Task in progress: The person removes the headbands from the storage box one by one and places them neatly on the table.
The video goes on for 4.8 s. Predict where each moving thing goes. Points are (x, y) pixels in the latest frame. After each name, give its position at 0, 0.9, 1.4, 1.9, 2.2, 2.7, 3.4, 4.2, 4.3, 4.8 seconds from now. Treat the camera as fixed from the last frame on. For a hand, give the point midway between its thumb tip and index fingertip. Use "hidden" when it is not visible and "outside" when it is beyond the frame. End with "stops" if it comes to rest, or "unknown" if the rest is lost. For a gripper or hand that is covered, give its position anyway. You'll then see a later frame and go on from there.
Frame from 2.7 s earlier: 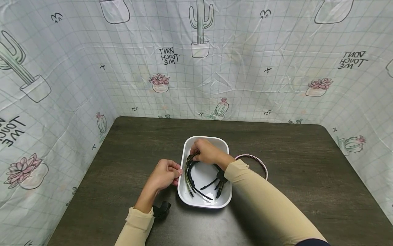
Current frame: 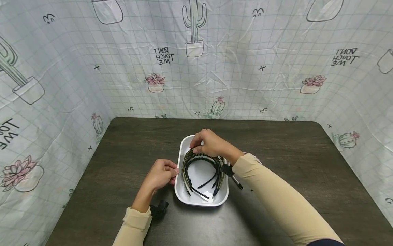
brown and black braided headband: (204, 164) (212, 162) (221, 162) (230, 161) (236, 161) (243, 162) (255, 166) (267, 167) (268, 167) (273, 167)
right hand: (199, 150) (208, 147) (215, 147) (224, 147) (228, 147) (236, 148) (247, 152) (258, 153) (260, 153) (265, 153)

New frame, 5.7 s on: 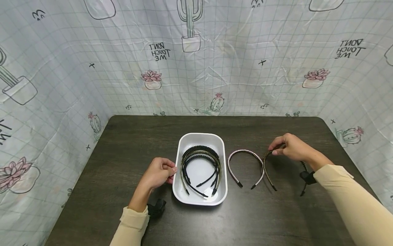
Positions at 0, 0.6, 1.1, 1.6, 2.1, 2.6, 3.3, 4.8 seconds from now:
right hand: (276, 152) (278, 155) (277, 155) (275, 156) (275, 156) (274, 157) (275, 154) (257, 146)

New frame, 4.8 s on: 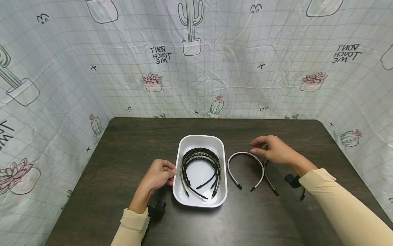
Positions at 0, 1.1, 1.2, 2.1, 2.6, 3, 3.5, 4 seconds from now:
right hand: (257, 148) (236, 148) (233, 148) (210, 151) (202, 153) (196, 154) (191, 154) (190, 156)

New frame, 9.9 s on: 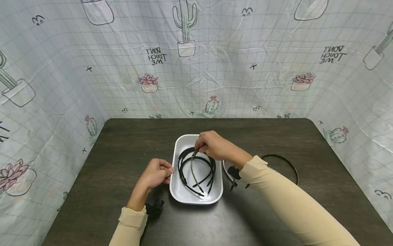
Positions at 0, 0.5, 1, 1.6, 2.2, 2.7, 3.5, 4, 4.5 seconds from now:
gold and black braided headband: (212, 165) (221, 162) (230, 161) (241, 162) (254, 166) (262, 166) (281, 166) (290, 166) (301, 166)
right hand: (205, 150) (212, 148) (222, 147) (232, 148) (246, 151) (254, 151) (272, 151) (280, 151) (290, 152)

